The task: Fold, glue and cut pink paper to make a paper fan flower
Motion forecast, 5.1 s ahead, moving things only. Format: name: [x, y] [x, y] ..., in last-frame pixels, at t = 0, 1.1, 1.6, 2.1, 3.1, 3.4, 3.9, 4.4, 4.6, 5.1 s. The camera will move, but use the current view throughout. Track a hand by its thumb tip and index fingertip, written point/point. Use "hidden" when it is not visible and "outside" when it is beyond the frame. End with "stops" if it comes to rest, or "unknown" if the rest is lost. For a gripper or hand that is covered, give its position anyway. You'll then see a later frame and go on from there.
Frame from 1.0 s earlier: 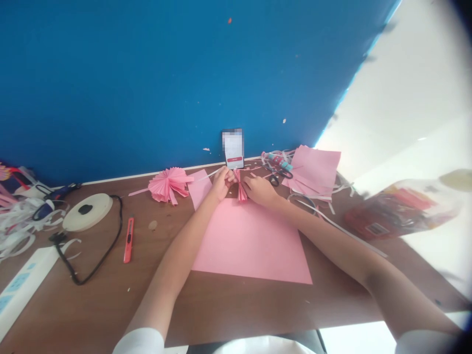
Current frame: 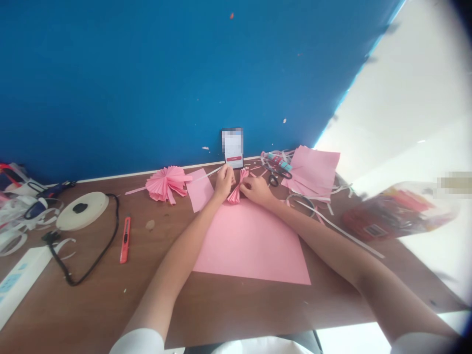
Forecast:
pleated pink paper tied at the middle: [238, 187] [239, 185] [237, 191] [239, 190] [239, 190] [239, 190] [239, 190] [238, 188] [240, 189] [245, 172]
left hand: [233, 167]/[230, 175] [241, 170]/[241, 169] [242, 171]/[240, 176] [241, 168]/[234, 175] [224, 178]/[222, 172] [218, 172]/[213, 175] [219, 165]/[214, 167] [234, 185]/[227, 193] [233, 183]/[228, 193] [252, 171]/[246, 180]

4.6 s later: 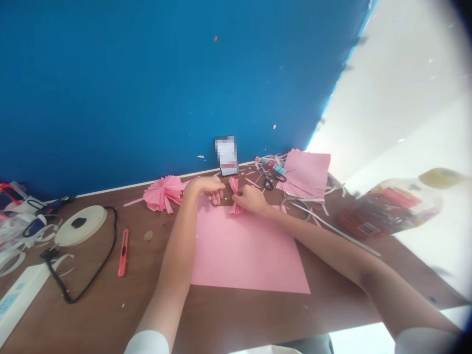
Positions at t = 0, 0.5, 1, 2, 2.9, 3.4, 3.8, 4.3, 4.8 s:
pleated pink paper tied at the middle: [235, 195] [239, 178] [245, 173] [244, 176] [239, 180] [237, 183] [237, 183] [236, 187] [234, 188]
left hand: [228, 190]/[223, 200] [245, 177]/[241, 186] [225, 167]/[229, 173] [229, 176]/[235, 183] [233, 177]/[237, 182] [226, 177]/[228, 182] [227, 175]/[227, 179] [232, 177]/[229, 184] [231, 179]/[229, 185]
right hand: [236, 196]/[240, 202] [240, 181]/[243, 191] [247, 175]/[249, 186] [246, 177]/[251, 188] [241, 182]/[245, 191] [243, 178]/[246, 187] [244, 178]/[247, 189] [242, 182]/[249, 189] [245, 181]/[253, 189]

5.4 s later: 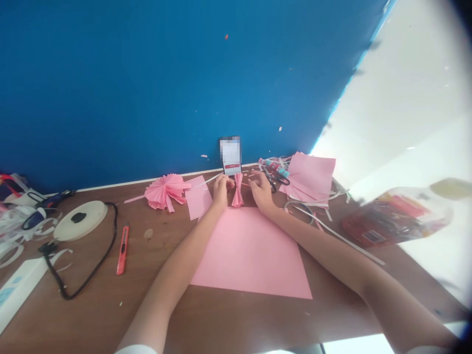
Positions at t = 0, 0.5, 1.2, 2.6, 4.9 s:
pleated pink paper tied at the middle: [238, 189] [234, 189] [234, 191] [237, 190] [227, 189]
right hand: [252, 182]/[251, 173] [254, 183]/[254, 172] [242, 185]/[235, 184] [244, 183]/[244, 176] [239, 192]/[232, 185]

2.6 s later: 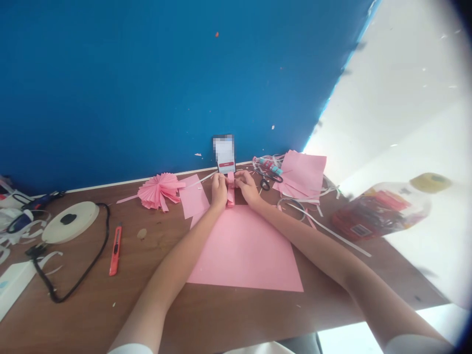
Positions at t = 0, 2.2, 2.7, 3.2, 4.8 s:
pleated pink paper tied at the middle: [231, 188] [220, 187] [224, 186] [226, 199] [232, 192]
right hand: [238, 181]/[238, 175] [232, 190]/[225, 183] [229, 192]/[222, 191] [234, 193]/[221, 190] [236, 183]/[234, 181]

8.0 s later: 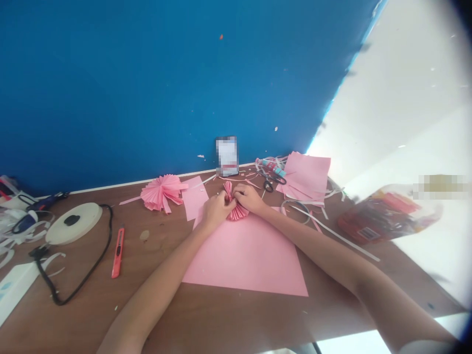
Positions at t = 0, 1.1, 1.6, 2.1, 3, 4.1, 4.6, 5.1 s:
left hand: [234, 200]/[228, 202] [226, 197]/[215, 202] [225, 201]/[218, 204] [220, 194]/[217, 187] [227, 194]/[228, 200] [228, 190]/[224, 198] [221, 187]/[223, 191] [215, 185]/[217, 188]
right hand: [237, 193]/[235, 199] [240, 196]/[236, 200] [244, 197]/[241, 200] [246, 189]/[238, 183] [233, 190]/[234, 197] [234, 189]/[232, 193] [233, 193]/[232, 196] [233, 197]/[234, 200]

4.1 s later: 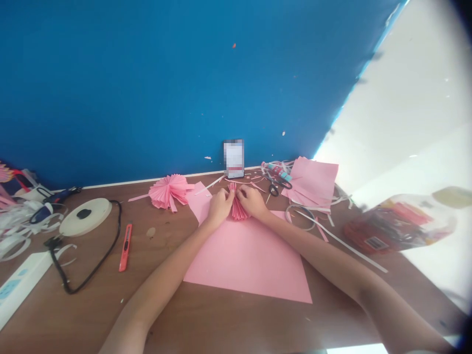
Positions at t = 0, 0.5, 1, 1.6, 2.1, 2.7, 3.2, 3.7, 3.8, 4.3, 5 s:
pleated pink paper tied at the middle: [235, 200] [233, 199] [230, 200] [234, 197] [240, 200] [232, 202] [232, 206] [227, 203] [228, 201] [224, 206] [230, 197]
left hand: [233, 191]/[230, 199] [227, 189]/[228, 193] [221, 186]/[222, 189] [230, 192]/[224, 189] [231, 195]/[226, 196] [222, 202]/[230, 204] [223, 200]/[229, 204] [225, 203]/[224, 206] [224, 204]/[223, 207] [221, 205]/[222, 208] [219, 187]/[219, 189]
right hand: [239, 191]/[238, 194] [238, 194]/[237, 198] [238, 199]/[238, 201] [243, 184]/[241, 189] [240, 183]/[242, 188] [244, 180]/[242, 184] [238, 207]/[239, 209] [237, 191]/[231, 195] [237, 190]/[231, 192] [231, 192]/[231, 200] [243, 193]/[242, 195]

